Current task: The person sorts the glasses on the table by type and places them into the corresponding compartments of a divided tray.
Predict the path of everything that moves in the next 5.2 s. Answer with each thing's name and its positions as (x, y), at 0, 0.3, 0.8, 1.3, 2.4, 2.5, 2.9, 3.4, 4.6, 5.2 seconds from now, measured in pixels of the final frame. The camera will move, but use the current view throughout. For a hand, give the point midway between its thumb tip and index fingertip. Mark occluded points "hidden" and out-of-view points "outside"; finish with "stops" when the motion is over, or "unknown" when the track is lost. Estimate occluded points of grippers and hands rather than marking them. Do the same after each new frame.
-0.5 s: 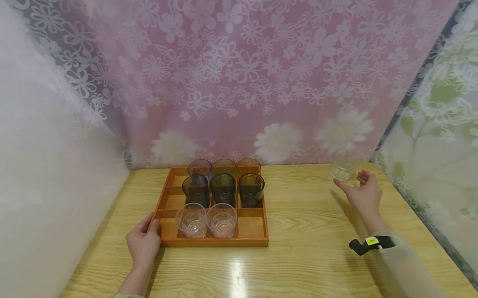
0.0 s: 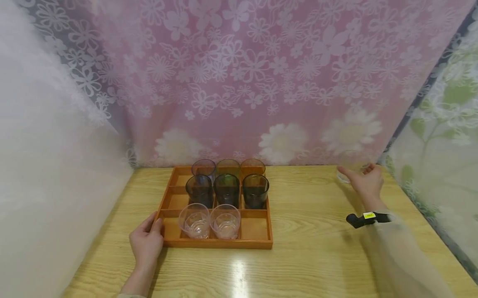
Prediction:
clear drinking glass: (349, 170) (347, 169) (349, 170) (353, 168) (325, 173) (321, 176) (303, 186) (281, 201) (259, 216) (257, 222)
right hand: (357, 164) (355, 162) (354, 163) (353, 163) (322, 166) (319, 168) (301, 182) (279, 199) (257, 215) (255, 221)

